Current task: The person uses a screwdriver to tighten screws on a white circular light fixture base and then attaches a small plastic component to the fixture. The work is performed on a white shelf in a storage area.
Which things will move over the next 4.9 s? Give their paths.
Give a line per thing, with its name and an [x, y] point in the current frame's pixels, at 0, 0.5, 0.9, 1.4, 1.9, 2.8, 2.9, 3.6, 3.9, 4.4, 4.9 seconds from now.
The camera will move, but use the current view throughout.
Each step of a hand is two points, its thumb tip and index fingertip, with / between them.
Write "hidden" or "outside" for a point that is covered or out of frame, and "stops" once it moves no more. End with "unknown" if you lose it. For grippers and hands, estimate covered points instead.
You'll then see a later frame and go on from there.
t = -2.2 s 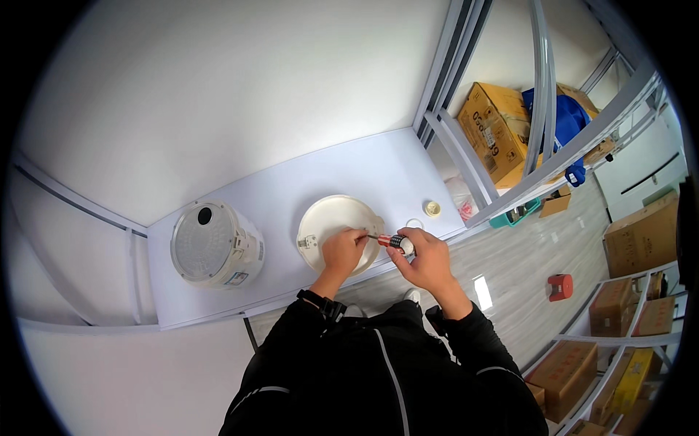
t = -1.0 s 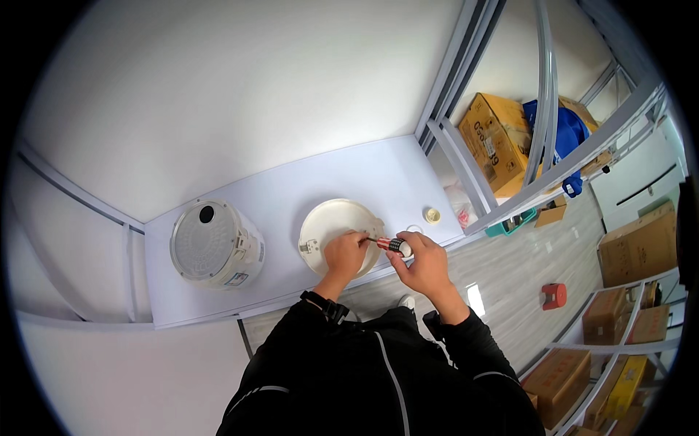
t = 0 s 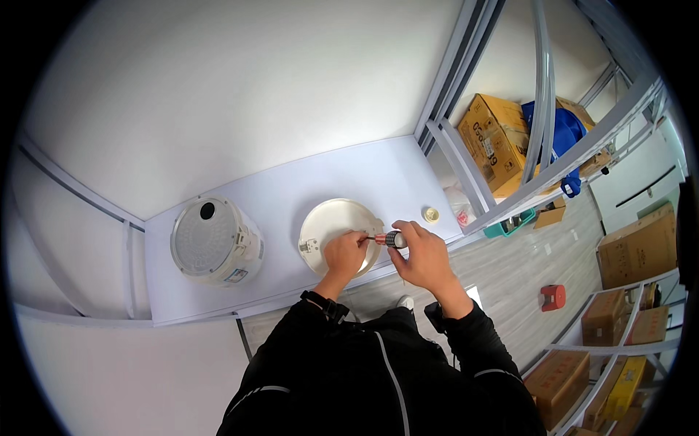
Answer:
red and black screwdriver: [387, 239] [387, 239] [388, 241] [385, 243] [382, 242] [382, 241] [383, 242] [382, 248] [381, 245] [428, 230] [452, 237]
right hand: [393, 249]/[396, 227] [386, 244]/[401, 231] [389, 245]/[400, 224] [389, 242]/[402, 223] [384, 243]/[400, 223] [390, 247]/[403, 231] [391, 246]/[403, 232] [379, 251]/[396, 237] [380, 250]/[397, 244] [419, 233]/[435, 221] [448, 239]/[460, 228]

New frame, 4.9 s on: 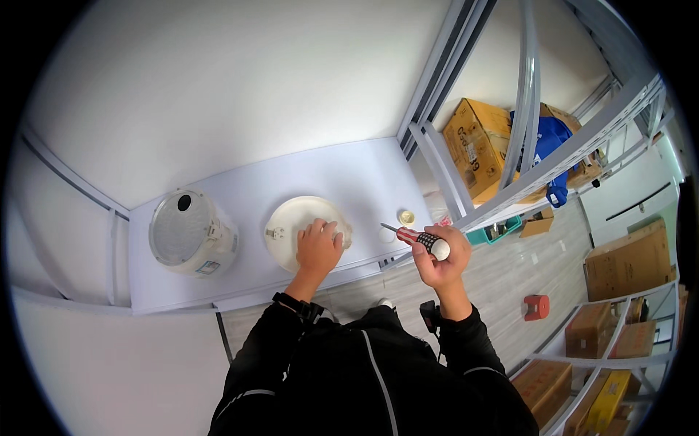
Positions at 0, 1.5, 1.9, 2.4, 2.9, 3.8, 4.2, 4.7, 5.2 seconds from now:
red and black screwdriver: [418, 240] [353, 246] [325, 250] [320, 251] [321, 251] stops
thin sealing ring: [388, 233] hidden [313, 260] [306, 258] [309, 258] [314, 257] stops
left hand: [339, 236]/[337, 228] [325, 273]/[322, 270] [312, 272]/[311, 270] [294, 257]/[292, 249] [299, 259]/[298, 253] [306, 258]/[303, 254] stops
right hand: [414, 242]/[427, 231] [343, 255]/[347, 246] [316, 255]/[323, 254] [311, 258]/[320, 253] [313, 257]/[322, 249] [323, 255]/[322, 251] stops

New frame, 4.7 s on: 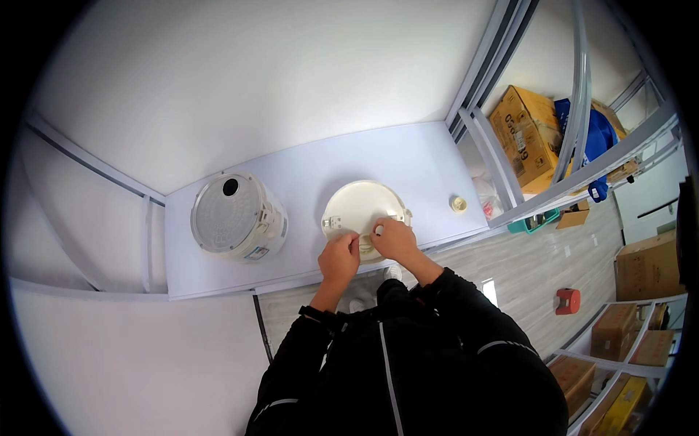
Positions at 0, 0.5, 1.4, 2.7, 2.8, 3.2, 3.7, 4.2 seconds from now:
red and black screwdriver: [379, 230] [377, 233] [376, 237] [460, 222] [486, 225] [536, 240] [531, 231] [449, 203]
small cream plastic cap: [458, 204] [458, 204] [458, 204] [458, 204] [458, 204] [458, 204] [453, 205] [410, 230]
left hand: [356, 240]/[356, 236] [358, 241]/[358, 235] [364, 253]/[359, 236] [421, 237]/[419, 218] [440, 237]/[439, 218] [457, 221]/[449, 196] [457, 211]/[446, 195] [417, 234]/[403, 216]
right hand: [373, 234]/[375, 231] [375, 239]/[374, 234] [373, 245]/[374, 233] [445, 228]/[447, 214] [470, 231]/[472, 218] [522, 244]/[525, 237] [518, 236]/[519, 229] [445, 219]/[440, 205]

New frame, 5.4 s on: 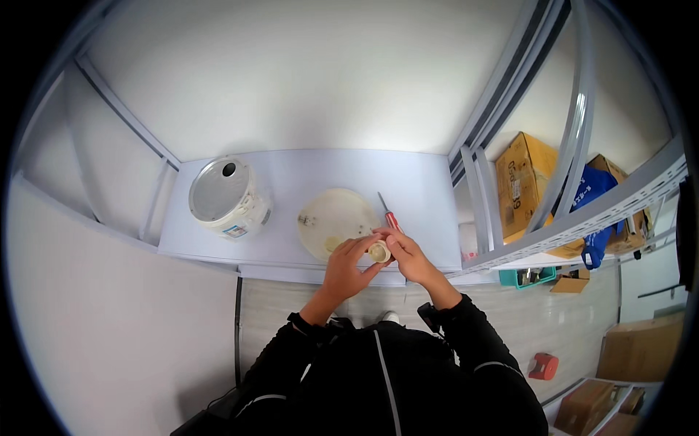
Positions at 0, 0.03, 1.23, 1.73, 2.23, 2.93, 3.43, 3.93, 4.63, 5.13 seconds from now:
white round plastic fixture base: [337, 225] [337, 225] [343, 225] [352, 206] [364, 203] [373, 204] [363, 196] [370, 200] stops
small cream plastic cap: [379, 252] [379, 250] [382, 224] [389, 222] [399, 231] [395, 233] [381, 231] [378, 228] [377, 223] [378, 219]
left hand: [379, 265]/[378, 237] [379, 264]/[379, 236] [319, 238]/[307, 231] [325, 229]/[315, 218] [336, 232]/[320, 219] [363, 244]/[337, 217] [364, 247]/[343, 216] [363, 248]/[348, 223] [360, 245]/[347, 221] [361, 252]/[359, 229]
right hand: [387, 239]/[378, 229] [386, 239]/[375, 231] [388, 236]/[385, 219] [397, 236]/[394, 220] [400, 248]/[394, 244] [393, 247]/[399, 224] [380, 249]/[390, 226] [373, 245]/[389, 224] [371, 238]/[388, 219] [376, 234]/[388, 215]

